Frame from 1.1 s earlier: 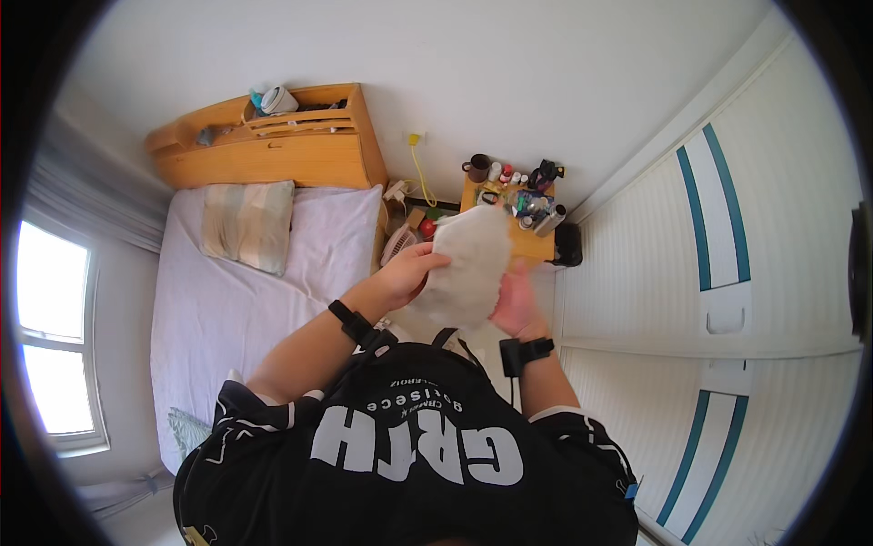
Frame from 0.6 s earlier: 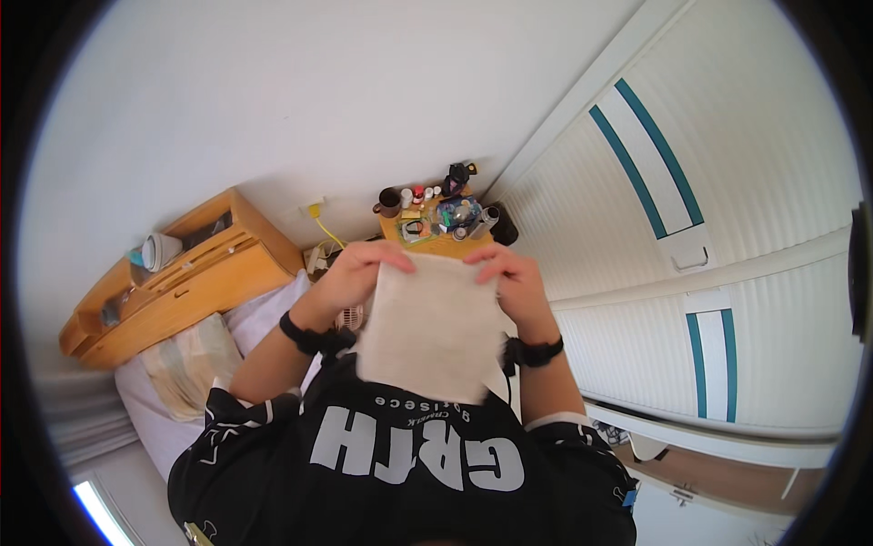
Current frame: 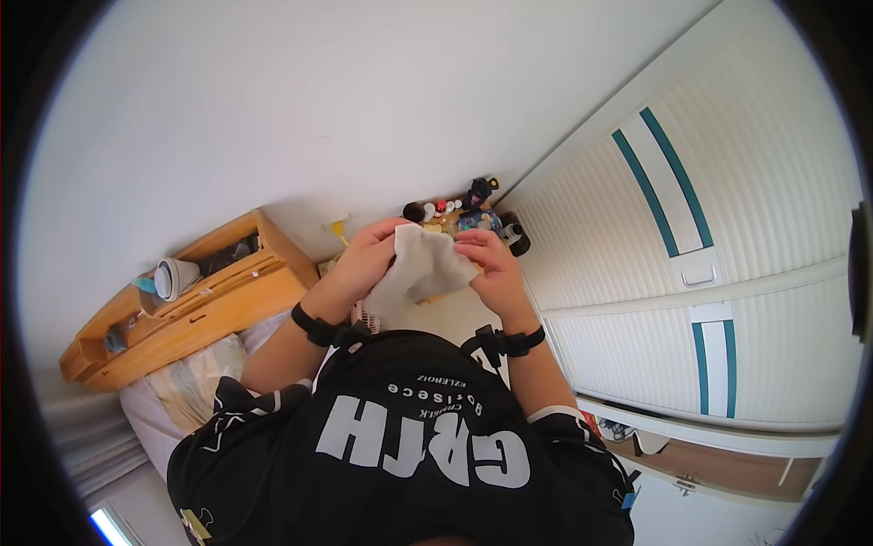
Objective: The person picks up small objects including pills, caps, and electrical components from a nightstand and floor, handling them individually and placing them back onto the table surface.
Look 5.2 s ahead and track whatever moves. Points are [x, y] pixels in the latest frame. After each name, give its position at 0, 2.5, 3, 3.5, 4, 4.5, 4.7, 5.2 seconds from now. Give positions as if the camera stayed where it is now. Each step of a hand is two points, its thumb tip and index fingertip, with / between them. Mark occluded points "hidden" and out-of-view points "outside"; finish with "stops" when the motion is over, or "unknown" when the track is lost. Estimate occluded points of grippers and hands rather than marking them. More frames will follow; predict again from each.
white cloth: [420, 269] [261, 235] stops
left hand: [410, 233]/[425, 234] [267, 260]/[252, 245] [290, 265]/[283, 271] [410, 368]/[396, 369] [389, 364]/[373, 356] [392, 350]/[371, 345] [399, 355]/[386, 352] [382, 348]/[384, 346]

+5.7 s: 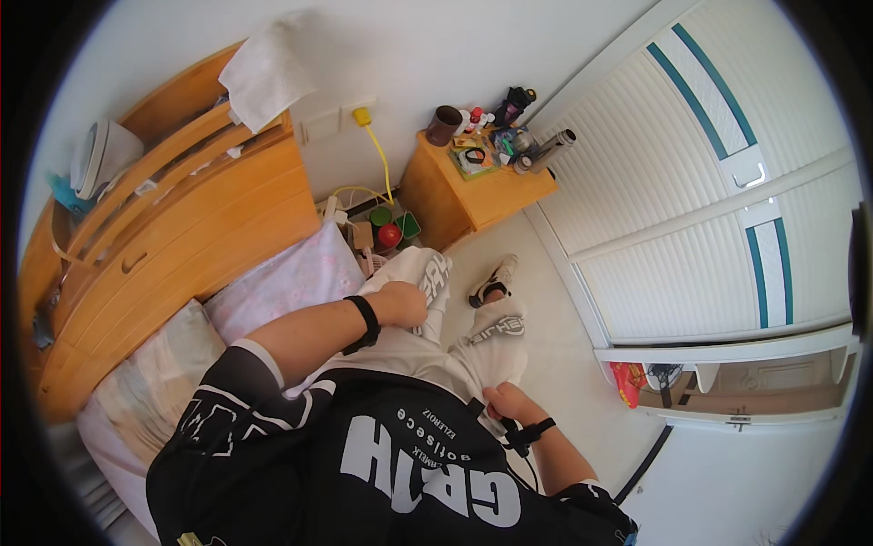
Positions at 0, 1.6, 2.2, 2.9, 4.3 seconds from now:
large white pill bottle with yellow label: [464, 120] [469, 121] [480, 166] [472, 182] [472, 182]
red pill bottle: [476, 117] [476, 117] [476, 117] [478, 116] [489, 176]
left hand: [413, 317]/[405, 319] [433, 193]/[452, 194] [438, 189]/[459, 191] [438, 184]/[455, 186] [431, 190]/[447, 192]
right hand: [485, 394]/[495, 417] [471, 126]/[465, 114] [486, 173]/[495, 158] [481, 120]/[488, 110] [494, 131]/[493, 119]

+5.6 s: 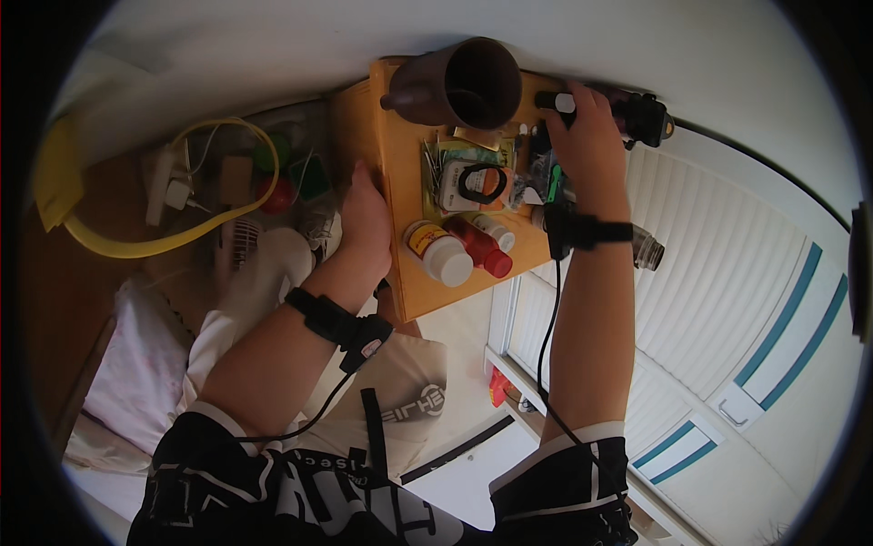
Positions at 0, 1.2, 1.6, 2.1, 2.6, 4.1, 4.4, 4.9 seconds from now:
small dark bottle with white cap: [555, 102] hidden [523, 243] stops
small gold box: [477, 136] [476, 137] [524, 125] [466, 305] [456, 294] stops
tiny vial: hidden hidden hidden hidden hidden [481, 254] [501, 270] [501, 270]
left hand: [357, 165]/[388, 173] [355, 164]/[388, 170] [369, 163]/[403, 168] [363, 157]/[394, 166] [462, 264]/[444, 255] [474, 258]/[484, 246] [438, 318]/[453, 302] [288, 376]/[275, 346]
right hand: [558, 113]/[570, 89] [475, 138]/[473, 114] [509, 134]/[525, 114] [469, 305]/[479, 285] [449, 299]/[456, 292] [379, 308]/[370, 305] [394, 326]/[386, 324] outside

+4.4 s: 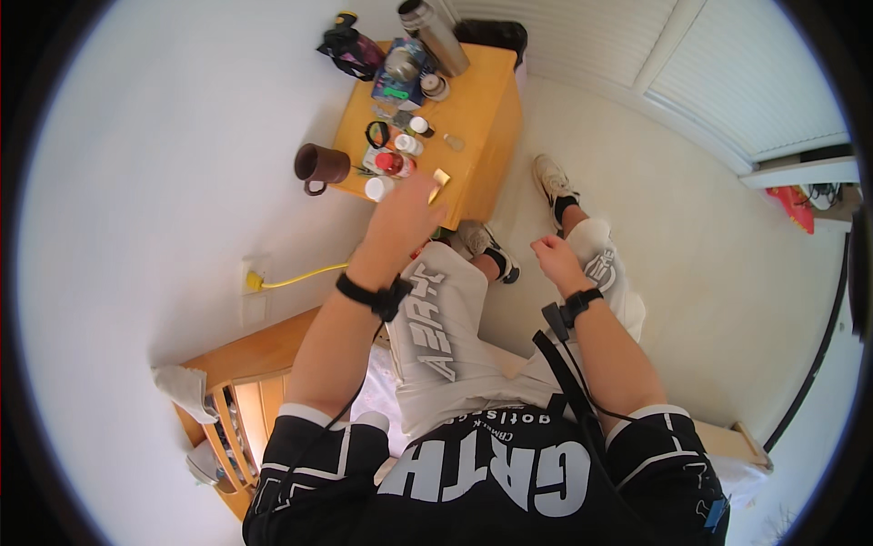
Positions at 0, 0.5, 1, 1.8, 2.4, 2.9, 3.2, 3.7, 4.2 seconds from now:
left hand: [440, 212]/[434, 196] [453, 332]/[441, 320] [451, 330]/[445, 313] [454, 320]/[439, 293] [455, 323]/[441, 297] [454, 326]/[441, 297] [456, 328]/[441, 297] [449, 324]/[435, 299] [457, 330]/[437, 301]
right hand: [534, 245]/[535, 250] outside unknown

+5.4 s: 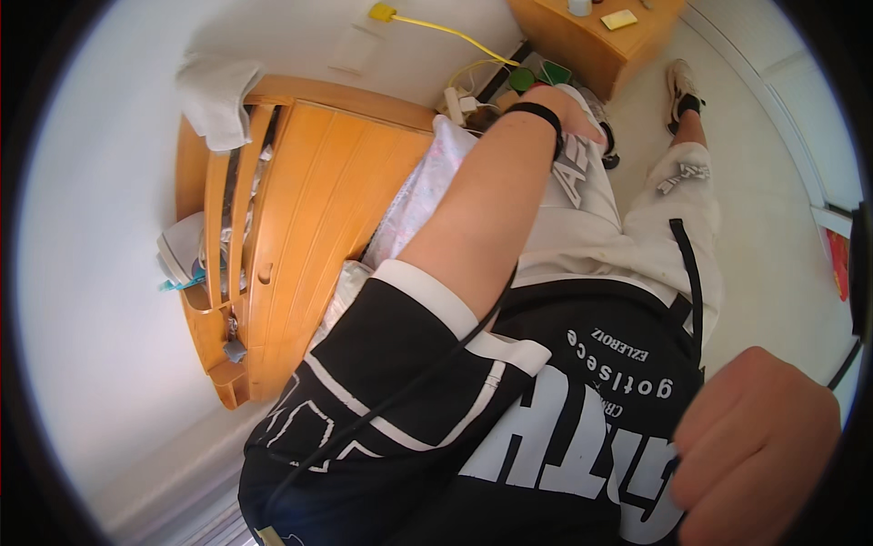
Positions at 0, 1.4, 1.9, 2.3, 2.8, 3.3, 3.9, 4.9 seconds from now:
large white pill bottle with yellow label: [580, 5] [580, 5] [580, 5] [580, 5] [580, 5] [580, 5] [580, 5] outside
left hand: [602, 148]/[570, 125] [593, 146]/[563, 120] [598, 124]/[570, 129] [609, 123]/[581, 129] [586, 96]/[569, 116] [605, 118]/[592, 120] [557, 16]/[561, 25] [544, 20]/[565, 19]

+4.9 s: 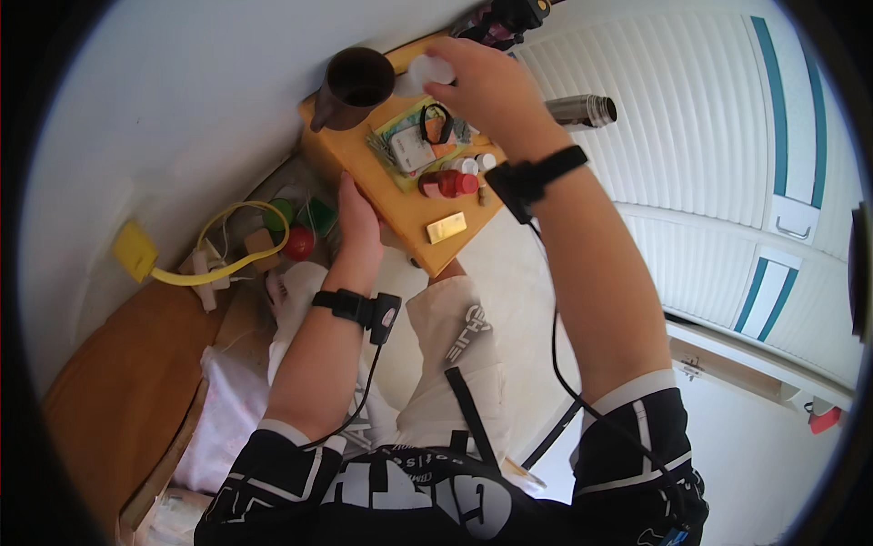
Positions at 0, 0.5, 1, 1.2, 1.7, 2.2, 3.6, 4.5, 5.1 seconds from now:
large white pill bottle with yellow label: [426, 74] [394, 56] stops
red pill bottle: [447, 184] [447, 184] [450, 184] [478, 108] [412, 56] [420, 54] stops
small white pill bottle: [467, 167] [467, 167] [467, 167] [467, 167] [467, 167] [467, 167] [464, 171] [474, 56] [427, 45]
small dark bottle with white cap: [484, 162] [484, 162] [484, 162] [484, 162] [484, 162] [484, 162] [484, 162] [484, 162] [493, 100]
left hand: [346, 175]/[370, 171] [339, 179]/[363, 175] [345, 178]/[370, 176] [335, 178]/[361, 178] [333, 179]/[356, 171] [347, 198]/[374, 195] [360, 204]/[375, 202] stops
right hand: [435, 85]/[439, 58] [405, 79]/[394, 49] [459, 195]/[468, 179] [488, 112]/[493, 96] [422, 61]/[420, 38] [483, 139]/[481, 118] [477, 181]/[471, 157] [468, 75]/[469, 56] [496, 115]/[502, 95]

